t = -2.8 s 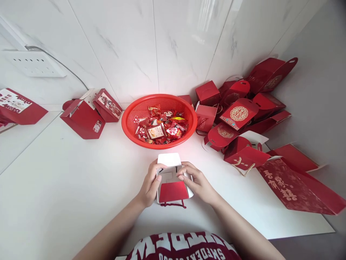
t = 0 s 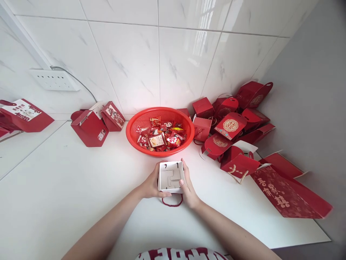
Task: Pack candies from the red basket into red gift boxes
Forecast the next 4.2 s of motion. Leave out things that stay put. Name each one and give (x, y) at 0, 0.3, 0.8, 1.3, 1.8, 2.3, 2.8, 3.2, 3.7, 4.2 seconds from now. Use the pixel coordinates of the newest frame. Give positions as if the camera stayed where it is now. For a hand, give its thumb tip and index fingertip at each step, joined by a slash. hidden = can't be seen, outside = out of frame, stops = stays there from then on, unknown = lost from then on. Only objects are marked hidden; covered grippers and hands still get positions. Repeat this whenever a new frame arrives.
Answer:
dark red candy packet with white emblem: hidden hidden hidden hidden hidden (166, 120) (164, 177) stops
left hand: (171, 196)/(169, 164) (170, 194)/(168, 165) (168, 195)/(167, 167) (166, 195)/(167, 165) (165, 196)/(166, 161) (167, 195)/(167, 162) (169, 194)/(168, 161) (146, 191)/(151, 166) (148, 134)/(151, 128) (147, 141)/(145, 138)
right hand: (180, 179)/(182, 160) (178, 177)/(182, 159) (175, 185)/(180, 159) (170, 118)/(165, 118) (167, 128)/(167, 125) (164, 120)/(165, 119) (172, 155)/(167, 157) (170, 195)/(170, 190) (176, 229)/(175, 227) (177, 223)/(173, 219)

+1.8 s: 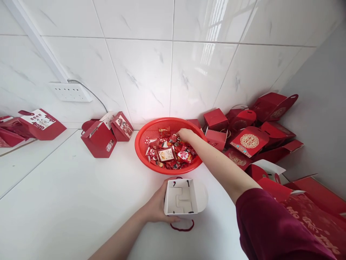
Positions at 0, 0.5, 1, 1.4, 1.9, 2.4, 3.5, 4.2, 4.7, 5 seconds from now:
dark red candy packet with white emblem: hidden (178, 131) (177, 199) stops
left hand: (180, 225)/(179, 180) (183, 224)/(181, 181) (184, 223)/(181, 180) (158, 219)/(163, 186) (159, 146)/(162, 140) (157, 154)/(156, 149) (163, 145)/(159, 145) (157, 153)/(160, 149) (166, 164)/(171, 167) (168, 169)/(172, 165)
right hand: (178, 139)/(178, 135) (177, 133)/(178, 132) (189, 177)/(183, 178) (186, 226)/(187, 219) outside outside outside/(192, 255) outside/(195, 255) stops

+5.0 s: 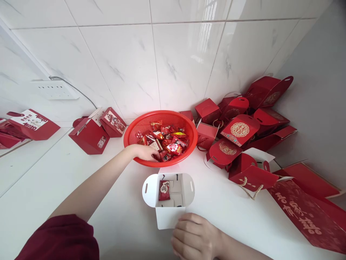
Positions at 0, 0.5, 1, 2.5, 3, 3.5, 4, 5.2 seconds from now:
orange-red candy packet with gold lettering: hidden hidden hidden (172, 174) (175, 191) stops
cream-labelled snack packet: (156, 145) (152, 131) (152, 129) (146, 134) stops
left hand: (156, 162)/(161, 159) (155, 156)/(162, 140) (150, 143)/(157, 145) (169, 169)/(175, 168) (160, 149)/(164, 149) (159, 156)/(160, 161) (160, 154)/(156, 161) (154, 138)/(151, 150)
right hand: (174, 250)/(174, 243) (174, 249)/(174, 242) (174, 247)/(174, 240) (216, 173)/(210, 172) (184, 141)/(185, 148) (177, 142)/(171, 139) (178, 143)/(175, 147) (166, 134)/(165, 138)

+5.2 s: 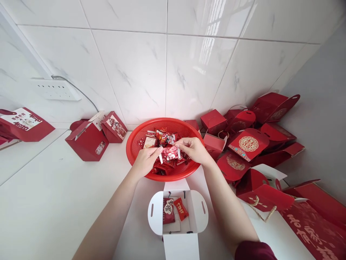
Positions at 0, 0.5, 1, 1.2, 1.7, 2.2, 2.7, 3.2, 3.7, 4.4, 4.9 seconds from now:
red and white patterned candy packet: (170, 154) (164, 153) (159, 152) (158, 151) (159, 152) (159, 153) hidden hidden hidden hidden hidden
left hand: (163, 148)/(158, 161) (161, 147)/(160, 142) (162, 150)/(163, 147) (162, 150)/(163, 147) (163, 151)/(163, 148) (163, 152)/(164, 148) (164, 152)/(164, 149) (164, 152)/(164, 149) (164, 153)/(165, 149) (164, 153)/(165, 153) (164, 153)/(165, 154)
right hand: (175, 145)/(173, 149) (190, 144)/(187, 147) (185, 145)/(175, 140) (182, 142)/(175, 140) (176, 143)/(176, 140) (175, 145)/(175, 142) (180, 145)/(181, 143) (177, 146)/(177, 145) (175, 137)/(175, 135) (171, 144)/(171, 143) (174, 145)/(175, 145)

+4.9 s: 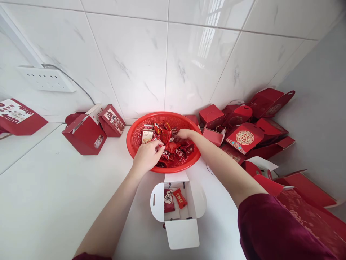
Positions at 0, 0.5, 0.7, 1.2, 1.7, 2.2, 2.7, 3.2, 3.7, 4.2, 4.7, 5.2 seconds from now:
dark red candy packet with white emblem: hidden hidden (177, 133) (182, 148) (184, 151) (183, 150) (186, 158) (187, 166) (186, 204) (186, 203) (185, 202) (176, 136)
left hand: (164, 147)/(164, 147) (164, 147)/(164, 147) (163, 145)/(164, 145) (175, 148)/(174, 154) (176, 151)/(172, 159) (179, 156)/(176, 156) (172, 156)/(178, 157) (161, 154)/(165, 154) (163, 158)/(164, 159) (175, 187)/(176, 180) (170, 186)/(181, 182) (172, 191)/(182, 180)

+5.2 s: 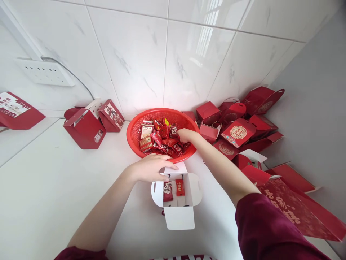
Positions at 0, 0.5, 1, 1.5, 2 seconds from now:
dark red candy packet with gold emblem: hidden (172, 136) (174, 153) (175, 158) (175, 203)
left hand: (170, 179)/(179, 170) (176, 172)/(181, 167) (170, 141)/(173, 145) (173, 148)/(173, 153) (165, 143)/(165, 146)
right hand: (175, 140)/(176, 138) (178, 138)/(174, 135) (184, 151)/(181, 142) (178, 159)/(174, 151) (189, 172)/(180, 170)

